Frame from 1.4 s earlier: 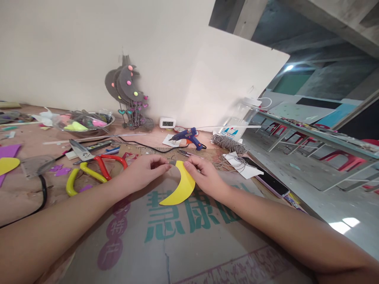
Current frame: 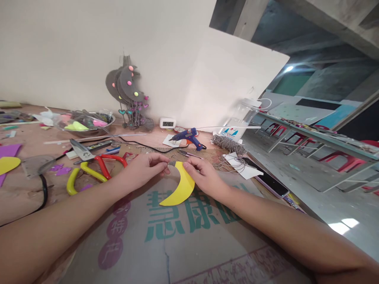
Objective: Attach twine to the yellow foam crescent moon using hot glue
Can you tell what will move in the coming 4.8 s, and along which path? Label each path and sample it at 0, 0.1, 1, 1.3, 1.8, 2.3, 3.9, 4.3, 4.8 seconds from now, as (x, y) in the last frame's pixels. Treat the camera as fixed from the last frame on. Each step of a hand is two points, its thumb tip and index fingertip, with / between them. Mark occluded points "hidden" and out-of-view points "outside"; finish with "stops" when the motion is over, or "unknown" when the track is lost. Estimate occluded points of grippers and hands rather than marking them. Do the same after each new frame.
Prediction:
yellow foam crescent moon: (185, 188) (185, 188) (185, 190) (184, 188) (185, 185) (185, 186) (195, 163) (190, 180) (187, 185)
strand of gray twine: (172, 163) (172, 163) (172, 166) (171, 164) (173, 162) (172, 163) (191, 145) (178, 156) (174, 162)
left hand: (168, 164)/(169, 164) (170, 165)/(169, 167) (172, 167)/(170, 172) (169, 168)/(172, 171) (170, 170)/(172, 168) (166, 166)/(171, 167) (200, 250)/(189, 261) (170, 150)/(172, 158) (173, 157)/(171, 169)
right hand: (184, 163)/(189, 174) (184, 164)/(189, 173) (183, 165)/(189, 175) (184, 164)/(189, 174) (186, 162)/(189, 172) (185, 163)/(189, 172) (201, 146)/(193, 153) (190, 157)/(195, 167) (186, 161)/(192, 171)

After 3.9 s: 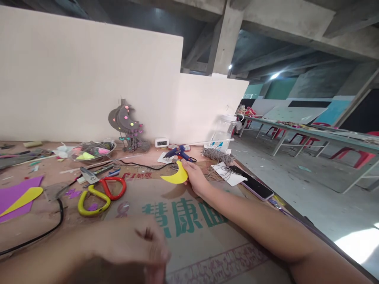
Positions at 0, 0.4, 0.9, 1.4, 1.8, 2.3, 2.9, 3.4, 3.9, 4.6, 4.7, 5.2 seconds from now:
yellow foam crescent moon: (180, 175) (175, 191) (173, 194) (172, 194) (172, 194) (172, 195) (173, 195) (176, 193) (175, 197) (171, 195) stops
strand of gray twine: (176, 161) (164, 171) (161, 176) (162, 176) (162, 177) (162, 177) (162, 177) (165, 174) stops
left hand: (170, 237)/(166, 250) (157, 167)/(161, 174) (159, 172)/(160, 182) (161, 175)/(161, 181) (161, 174)/(163, 176) (160, 175)/(161, 181) (161, 176)/(161, 182) (161, 177)/(163, 174) (161, 177)/(162, 179) (161, 175)/(164, 175) stops
right hand: (183, 161)/(179, 167) (174, 171)/(179, 179) (171, 174)/(177, 182) stops

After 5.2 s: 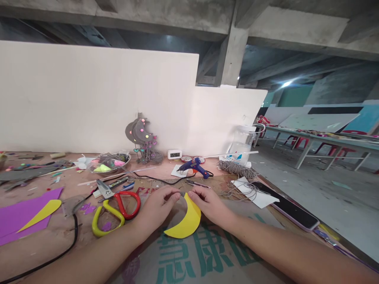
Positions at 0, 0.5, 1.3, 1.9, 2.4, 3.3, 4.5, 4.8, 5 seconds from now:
yellow foam crescent moon: (191, 219) (191, 222) (191, 220) (190, 219) (189, 218) (191, 226) (192, 187) (189, 189) (188, 190)
strand of gray twine: (182, 193) (181, 195) (180, 194) (181, 194) (179, 193) (183, 200) (180, 184) (178, 192) (177, 192)
left hand: (178, 193)/(182, 195) (178, 194)/(181, 197) (178, 191)/(179, 197) (177, 193)/(179, 196) (176, 191)/(178, 196) (180, 198)/(181, 204) (171, 185)/(174, 197) (175, 190)/(175, 201) (173, 187)/(174, 201)
right hand: (189, 192)/(197, 203) (188, 193)/(196, 202) (188, 193)/(196, 203) (188, 192)/(195, 202) (190, 192)/(189, 198) (188, 195)/(187, 198) (198, 192)/(197, 190) (199, 196)/(194, 193) (199, 196)/(193, 194)

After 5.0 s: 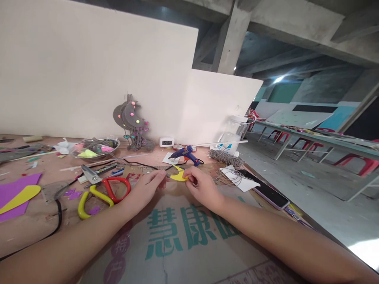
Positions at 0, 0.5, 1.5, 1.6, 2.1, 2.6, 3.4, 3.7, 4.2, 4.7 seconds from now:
yellow foam crescent moon: (180, 175) (181, 174) (177, 159) (177, 159) (178, 161) (183, 171) (182, 168) (179, 161) (181, 168) (182, 170)
blue hot glue gun: (185, 152) (185, 152) (185, 152) (185, 152) (185, 152) (186, 152) (203, 140) (199, 167) (196, 184) (195, 184)
right hand: (190, 181)/(185, 179) (191, 180)/(185, 179) (183, 185)/(183, 190) (183, 194)/(184, 197) (199, 161)/(198, 161) (188, 160)/(188, 156) (199, 149)/(196, 149) (195, 176)/(195, 176) (190, 193)/(192, 190) (190, 191)/(190, 184)

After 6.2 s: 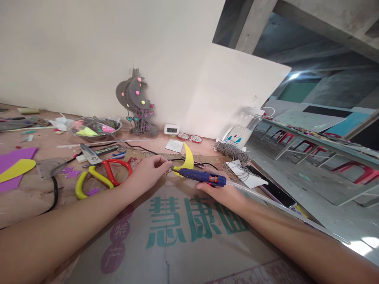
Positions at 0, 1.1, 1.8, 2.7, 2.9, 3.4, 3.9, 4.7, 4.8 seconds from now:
yellow foam crescent moon: (189, 160) (186, 161) (186, 161) (190, 164) (192, 164) (198, 169) (193, 161) (190, 154) (186, 169)
blue hot glue gun: (203, 177) (203, 175) (203, 175) (209, 165) (218, 155) (198, 136) (188, 139) stops
right hand: (195, 184)/(197, 178) (196, 181)/(196, 176) (196, 180)/(196, 175) (205, 170)/(205, 178) (217, 158)/(211, 170) (195, 140)/(197, 141) (194, 145)/(195, 145) (174, 168)/(168, 170) (181, 154)/(178, 157)

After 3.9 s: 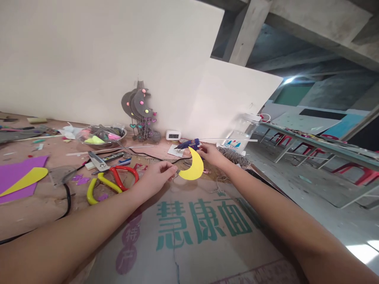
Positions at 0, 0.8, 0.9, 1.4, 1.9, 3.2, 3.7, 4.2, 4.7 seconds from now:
yellow foam crescent moon: (197, 166) (194, 161) (190, 174) (192, 169) (190, 175) (194, 179) (196, 182) (207, 185) (201, 174)
strand of gray twine: (178, 172) (175, 168) (179, 167) (179, 171) (179, 175) (181, 177) (182, 180) (185, 186) (180, 178)
left hand: (178, 167)/(176, 173) (178, 170)/(174, 174) (178, 170)/(174, 176) (177, 168)/(173, 175) (178, 171)/(175, 175) (180, 174)/(177, 179) (182, 176)/(178, 181) (185, 181)/(182, 186) (180, 173)/(176, 180)
right hand: (197, 151)/(197, 151) (180, 174)/(174, 176) (186, 161)/(183, 164) (194, 170)/(196, 163) (188, 174)/(185, 175) (192, 171)/(192, 173) (192, 171)/(191, 172) (200, 159)/(199, 160) (192, 166)/(184, 159)

